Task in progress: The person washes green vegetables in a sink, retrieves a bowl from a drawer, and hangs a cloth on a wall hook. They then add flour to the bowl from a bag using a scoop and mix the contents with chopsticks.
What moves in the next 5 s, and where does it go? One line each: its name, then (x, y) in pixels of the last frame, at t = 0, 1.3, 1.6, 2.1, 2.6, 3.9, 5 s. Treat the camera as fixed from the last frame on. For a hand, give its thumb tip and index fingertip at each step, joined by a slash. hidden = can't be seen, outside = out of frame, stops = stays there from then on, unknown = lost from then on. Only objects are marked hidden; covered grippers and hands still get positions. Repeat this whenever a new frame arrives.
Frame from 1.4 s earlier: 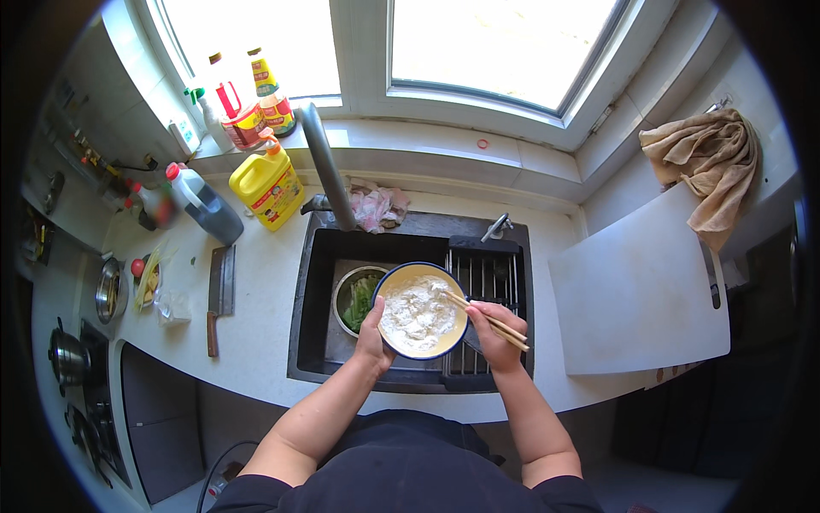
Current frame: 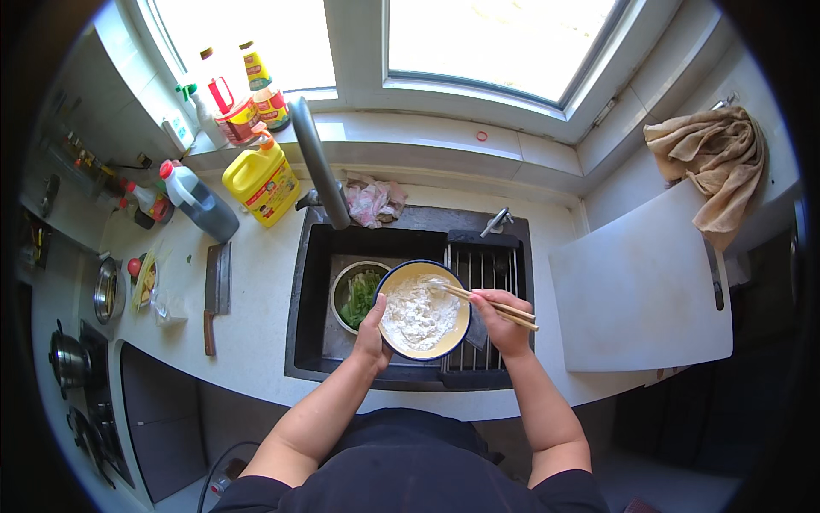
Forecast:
pair of wooden chopsticks: (487, 304) (458, 341) (489, 317) (464, 341) (486, 318) (462, 322) (481, 322)
right hand: (473, 299)/(475, 294) (444, 332)/(446, 327) (475, 308)/(477, 304) (446, 335)/(448, 330) (469, 308)/(471, 303) (451, 316)/(452, 312) (467, 316)/(471, 315)

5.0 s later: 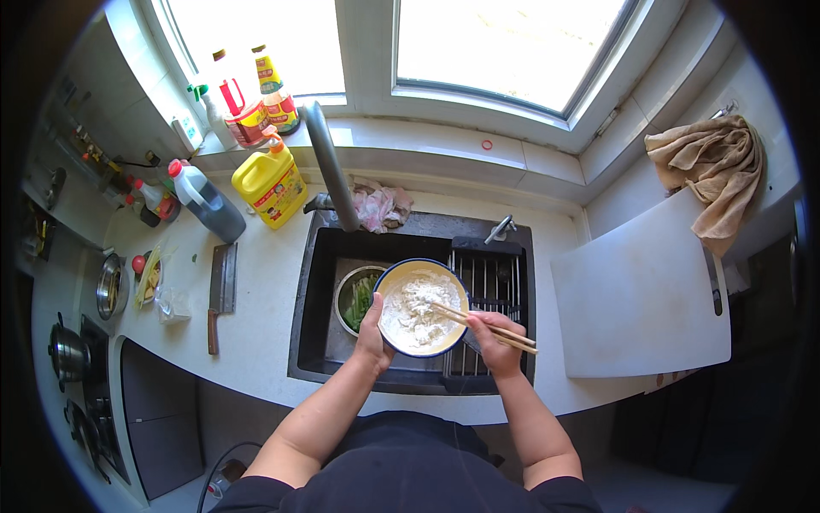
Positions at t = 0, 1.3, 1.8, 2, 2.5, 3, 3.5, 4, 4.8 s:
pair of wooden chopsticks: (484, 326) (481, 339) (489, 319) (490, 321) (475, 328) (459, 337) (484, 315) (463, 341) (445, 355)
right hand: (471, 320)/(474, 319) (462, 329)/(465, 326) (474, 311)/(476, 307) (473, 313)/(475, 308) (461, 321)/(463, 317) (446, 329)/(448, 325) (468, 308)/(471, 305) (449, 334)/(448, 330) (427, 353)/(430, 345)

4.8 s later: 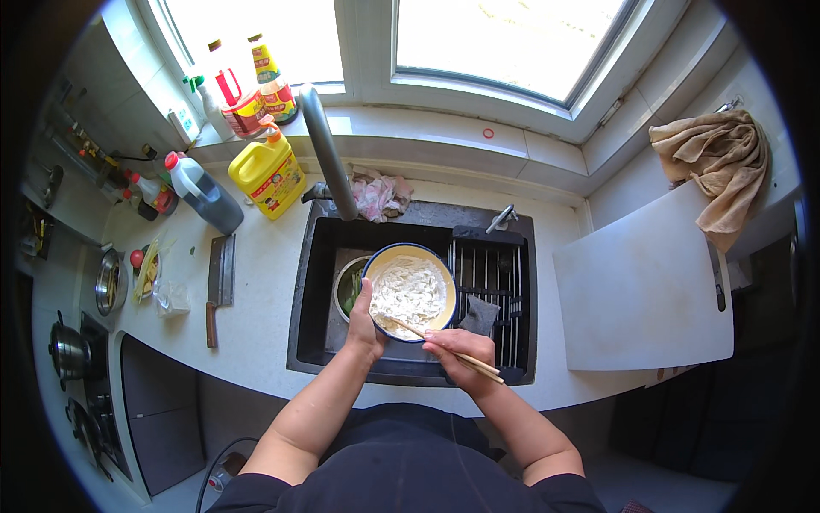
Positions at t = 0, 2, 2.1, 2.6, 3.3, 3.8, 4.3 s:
yellow bowl with blue rim: (410, 292) (427, 311) (428, 314) (408, 298) (411, 295) stops
pair of wooden chopsticks: (446, 348) (470, 305) (491, 289) (501, 309) (483, 308) (454, 340) (490, 314)
left hand: (364, 277)/(393, 275) (384, 289)/(409, 292) (384, 292)/(410, 294) (363, 284)/(391, 280) stops
right hand: (428, 345)/(431, 337) (454, 301)/(455, 296) (476, 283)/(477, 276) (486, 301)/(485, 295) (471, 301)/(472, 294) (439, 333)/(440, 326) (476, 308)/(478, 303)

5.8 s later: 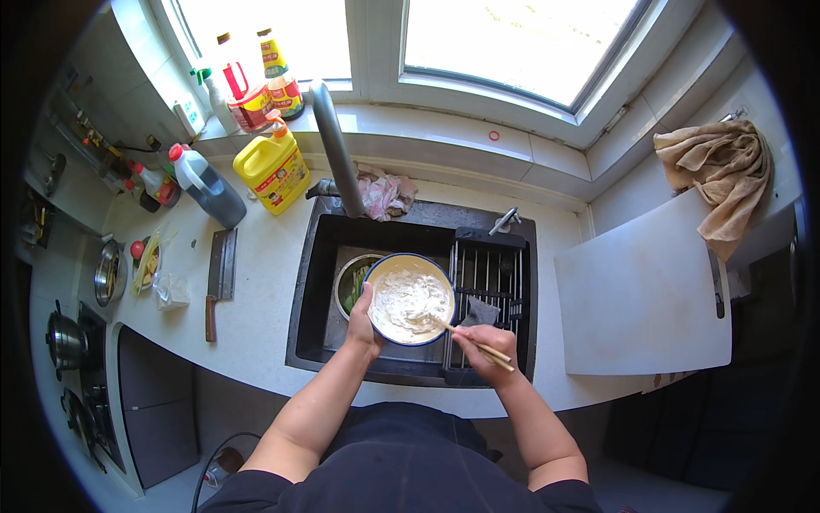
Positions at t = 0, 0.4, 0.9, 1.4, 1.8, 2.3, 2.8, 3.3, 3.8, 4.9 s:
yellow bowl with blue rim: (409, 299) (426, 316) (418, 302) (419, 299) (428, 314) (413, 303) stops
pair of wooden chopsticks: (471, 341) (468, 322) (498, 316) (459, 349) (499, 297) (489, 332) (452, 344) (460, 324) (476, 332) (470, 337)
left hand: (366, 280)/(395, 280) (389, 290)/(408, 294) (370, 286)/(399, 281) (376, 281)/(402, 280) (382, 292)/(409, 291) (368, 284)/(397, 283) stops
right hand: (456, 336)/(459, 331) (450, 316)/(449, 311) (490, 305)/(488, 299) (439, 343)/(436, 337) (487, 290)/(487, 280) (473, 321)/(471, 315) (434, 337)/(433, 330) (444, 318)/(445, 312) (454, 332)/(454, 321) (453, 331)/(452, 324)

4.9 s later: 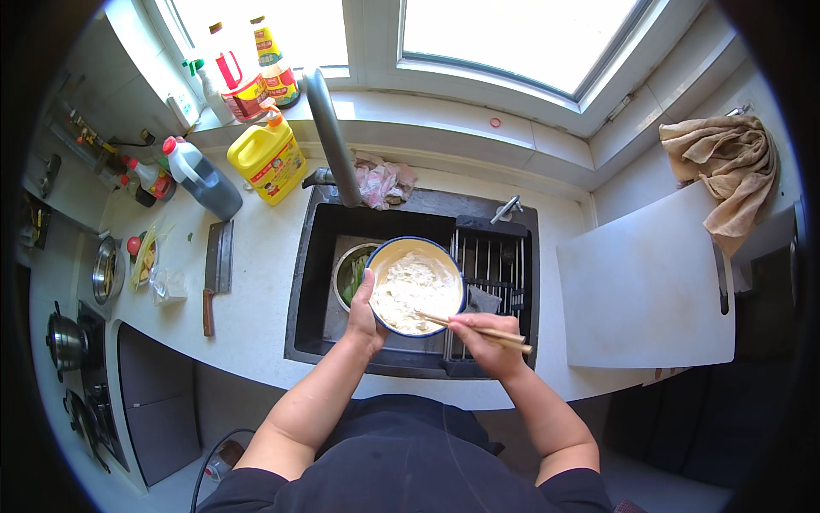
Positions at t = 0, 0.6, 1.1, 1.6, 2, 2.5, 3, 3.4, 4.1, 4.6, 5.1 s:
yellow bowl with blue rim: (415, 287) (416, 288) (413, 289) (416, 283) (426, 297) (427, 305) (420, 309) (400, 275) (398, 284) (406, 281) (401, 271)
pair of wooden chopsticks: (473, 330) (491, 324) (480, 330) (453, 353) (469, 321) (468, 327) (462, 332) (443, 356) (477, 313) (489, 300) (468, 323)
left hand: (367, 268)/(397, 268) (372, 271)/(400, 271) (367, 272)/(394, 270) (368, 269)/(396, 266) (377, 275)/(407, 275) (376, 271)/(412, 277) (373, 268)/(408, 277) (353, 265)/(379, 258) (351, 273)/(375, 267) (360, 276)/(380, 268) (356, 275)/(373, 262)
right hand: (455, 323)/(454, 316) (472, 316)/(470, 312) (461, 323)/(462, 320) (439, 338)/(438, 333) (447, 317)/(448, 314) (445, 321)/(444, 317) (443, 328)/(444, 323) (426, 351)/(429, 345) (457, 305)/(458, 303) (470, 288)/(469, 285) (452, 309)/(448, 307)

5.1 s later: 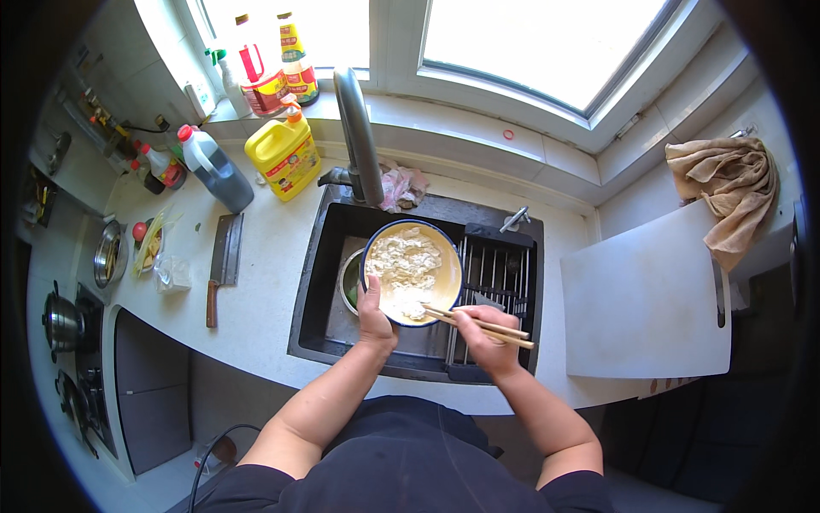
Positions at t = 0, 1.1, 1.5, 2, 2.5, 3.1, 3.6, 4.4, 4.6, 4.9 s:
yellow bowl with blue rim: (411, 273) (418, 287) (419, 285) (412, 289) (416, 291) (417, 287) (413, 295) (421, 293) (422, 298) (413, 282)
pair of wooden chopsticks: (477, 326) (481, 306) (474, 301) (505, 282) (500, 288) (484, 297) (505, 284) (499, 293) (520, 267) (505, 298)
left hand: (368, 275)/(384, 264) (366, 280)/(392, 272) (369, 277)/(394, 270) (366, 273)/(390, 267) (369, 273)/(395, 270) (369, 270)/(396, 267) (372, 274)/(395, 273) (378, 269)/(403, 270) (379, 270)/(404, 272) (368, 271)/(394, 264)
right hand: (462, 312)/(458, 309) (467, 294)/(466, 297) (461, 289)/(460, 293) (487, 274)/(489, 281) (480, 279)/(479, 284) (474, 284)/(472, 288) (488, 277)/(489, 280) (483, 283)/(483, 286) (501, 261)/(501, 264) (489, 286)/(488, 288)

